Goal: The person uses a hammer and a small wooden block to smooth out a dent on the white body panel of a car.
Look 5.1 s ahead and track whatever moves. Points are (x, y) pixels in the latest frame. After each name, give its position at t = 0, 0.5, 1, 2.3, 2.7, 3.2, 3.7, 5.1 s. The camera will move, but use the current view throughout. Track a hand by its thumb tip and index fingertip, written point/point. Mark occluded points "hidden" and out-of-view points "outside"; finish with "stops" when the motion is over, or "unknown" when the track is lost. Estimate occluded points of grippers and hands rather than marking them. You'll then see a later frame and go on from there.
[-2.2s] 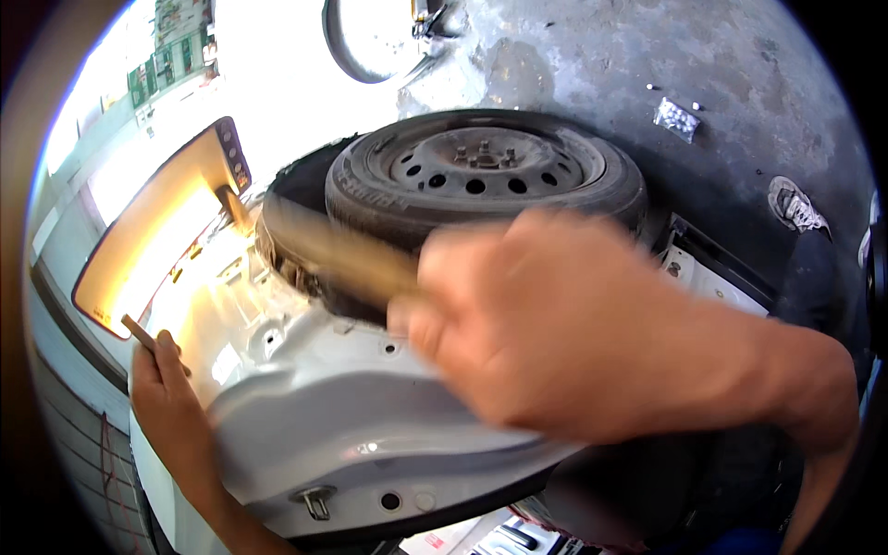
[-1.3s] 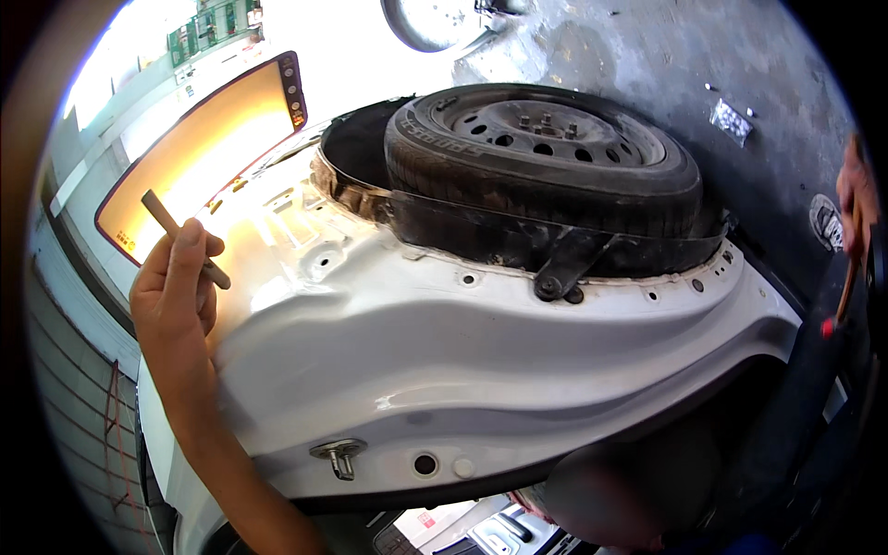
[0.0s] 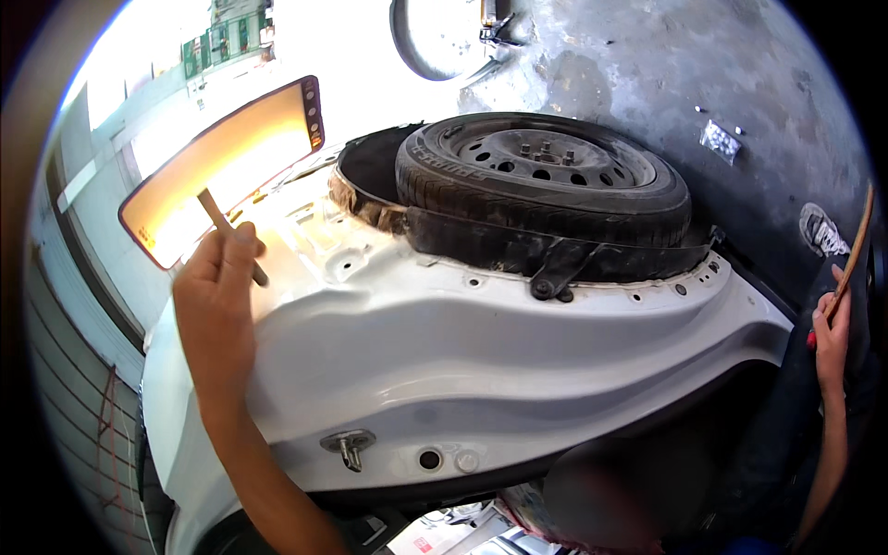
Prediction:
small wooden block (tapping stick): (228, 233) (243, 238) (266, 226) (262, 231) (266, 229) (271, 227) (259, 228) (274, 228)
wooden hammer with red end: (855, 253) (769, 96) (565, 107) (572, 83) (448, 188) (586, 103) (576, 133) (465, 191)
left hand: (244, 226)/(253, 258) (264, 232)/(268, 255) (287, 232)/(288, 251) (284, 228)/(281, 249) (284, 231)/(282, 255) (289, 229)/(290, 252) (286, 230)/(284, 254) (296, 233)/(293, 253)
right hand: (820, 308)/(829, 269) (781, 169)/(758, 134) (576, 185)/(555, 163) (538, 180)/(537, 163) (559, 208)/(555, 188) (564, 217)/(563, 194) (561, 221)/(561, 201) (580, 215)/(570, 202)

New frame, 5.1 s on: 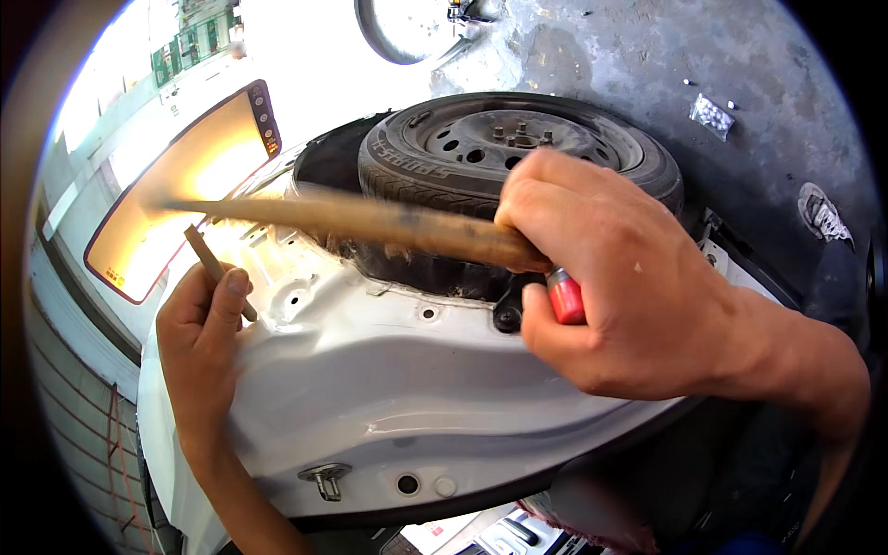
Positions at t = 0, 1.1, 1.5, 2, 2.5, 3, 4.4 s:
wooden hammer with red end: (388, 225) (574, 62) (603, 61) (404, 148) (514, 170) (581, 41) (537, 180)
right hand: (545, 240)/(529, 226) (556, 183)/(535, 153) (540, 211)/(533, 184) (540, 226)/(533, 198) (539, 229)/(526, 203) (531, 183)/(529, 147) (545, 231)/(530, 192)

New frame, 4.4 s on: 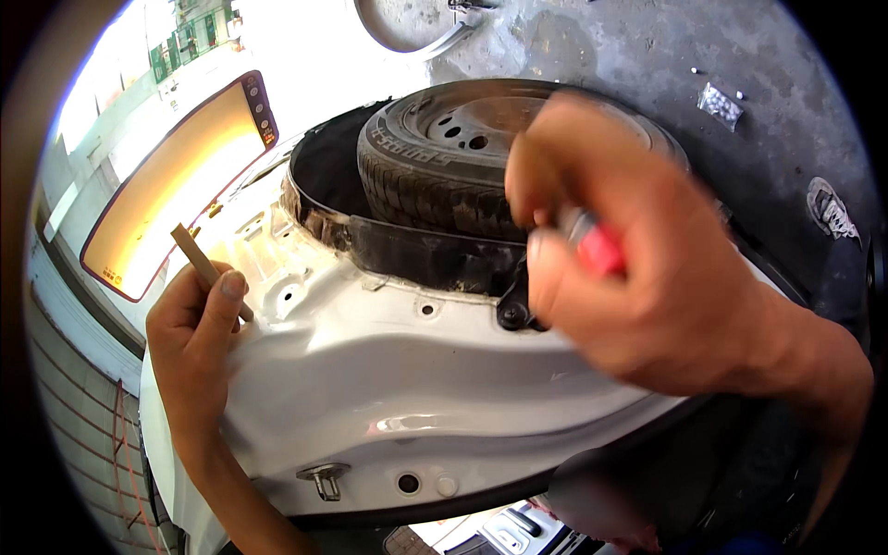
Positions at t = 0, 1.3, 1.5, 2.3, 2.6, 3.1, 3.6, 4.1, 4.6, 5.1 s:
small wooden block (tapping stick): (208, 271) (193, 284) (207, 277) (204, 271) (203, 274) (205, 268) (207, 269) (196, 271) (197, 277) (207, 273)
wooden hammer with red end: (538, 166) (380, 154) (427, 172) (551, 58) (561, 47) (350, 186) (520, 100) (534, 82) (357, 200) (550, 88)
right hand: (548, 223)/(531, 180) (546, 237)/(541, 197) (541, 259)/(528, 228) (527, 194)/(540, 172) (528, 182)/(535, 160) (531, 227)/(523, 206) (532, 224)/(524, 195) (551, 202)/(544, 167) (527, 258)/(507, 209) (529, 231)/(523, 203)

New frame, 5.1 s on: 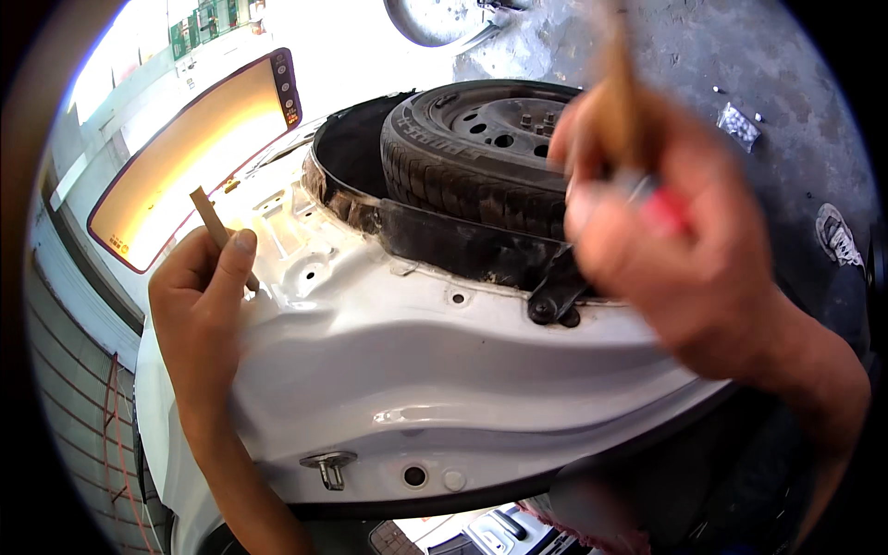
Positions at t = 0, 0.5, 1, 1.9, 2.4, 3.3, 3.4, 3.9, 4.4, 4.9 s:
small wooden block (tapping stick): (223, 239) (204, 243) (214, 251) (209, 250) (227, 242) (204, 243) (208, 239) (212, 240) (225, 238) (216, 230)
wooden hammer with red end: (620, 90) (628, 86) (453, 140) (630, 86) (399, 201) (631, 57) (674, 45) (403, 139) (473, 163) (651, 46)
right hand: (585, 225)/(581, 197) (605, 246)/(597, 204) (604, 256)/(602, 224) (621, 235)/(612, 201) (622, 248)/(609, 213) (606, 216)/(596, 167) (604, 218)/(593, 174) (597, 224)/(578, 178) (593, 231)/(591, 207) (585, 202)/(587, 169)

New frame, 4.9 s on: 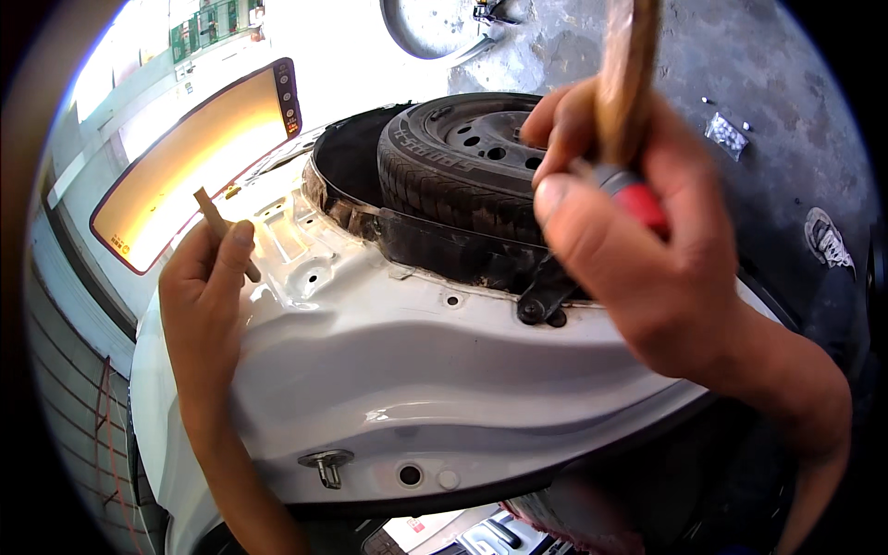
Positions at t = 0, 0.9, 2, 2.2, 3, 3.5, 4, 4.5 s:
small wooden block (tapping stick): (223, 233) (235, 235) (221, 240) (215, 241) (240, 240) (232, 238) (204, 251) (211, 258)
wooden hammer with red end: (627, 69) (583, 114) (656, 76) (573, 141) (443, 189) (670, 50) (609, 66) (456, 157)
left hand: (243, 227)/(245, 254) (247, 231)/(253, 251) (247, 237)/(252, 260) (244, 234)/(249, 258) (259, 239)/(259, 265) (252, 235)/(254, 262) (227, 244)/(235, 268) (224, 244)/(232, 262)
right hand: (565, 212)/(567, 182) (560, 221)/(569, 197) (584, 233)/(586, 199) (576, 239)/(574, 206) (585, 233)/(589, 210) (602, 217)/(600, 191) (597, 230)/(589, 192) (585, 243)/(573, 199)

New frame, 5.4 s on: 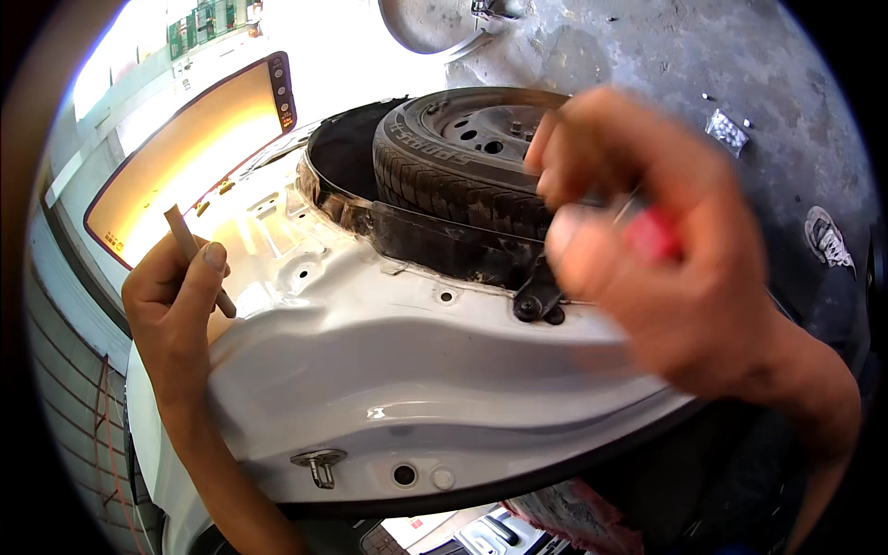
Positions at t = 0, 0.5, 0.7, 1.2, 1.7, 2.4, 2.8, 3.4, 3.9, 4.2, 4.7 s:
small wooden block (tapping stick): (196, 258) (209, 252) (209, 245) (201, 248) (195, 247) (226, 233) (220, 232) (228, 237) stops
wooden hammer with red end: (583, 153) (407, 188) (596, 106) (689, 72) (586, 142) (626, 81) (400, 140) (528, 125) (353, 187) (364, 195) (547, 135)
left hand: (212, 245)/(216, 253) (224, 238)/(230, 262) (220, 232)/(227, 255) (218, 240)/(227, 260) (217, 231)/(226, 250) (237, 223)/(242, 250) (240, 217)/(241, 249) (249, 231)/(249, 256) (248, 236)/(250, 261) (245, 230)/(247, 254) (240, 227)/(244, 246)
right hand: (556, 233)/(549, 201) (580, 256)/(566, 221) (585, 226)/(576, 180) (589, 233)/(581, 192) (598, 227)/(584, 186) (588, 213)/(590, 182) (581, 230)/(578, 199) (591, 235)/(588, 206) (587, 248)/(584, 219) (589, 241)/(588, 218) (585, 226)/(578, 194)

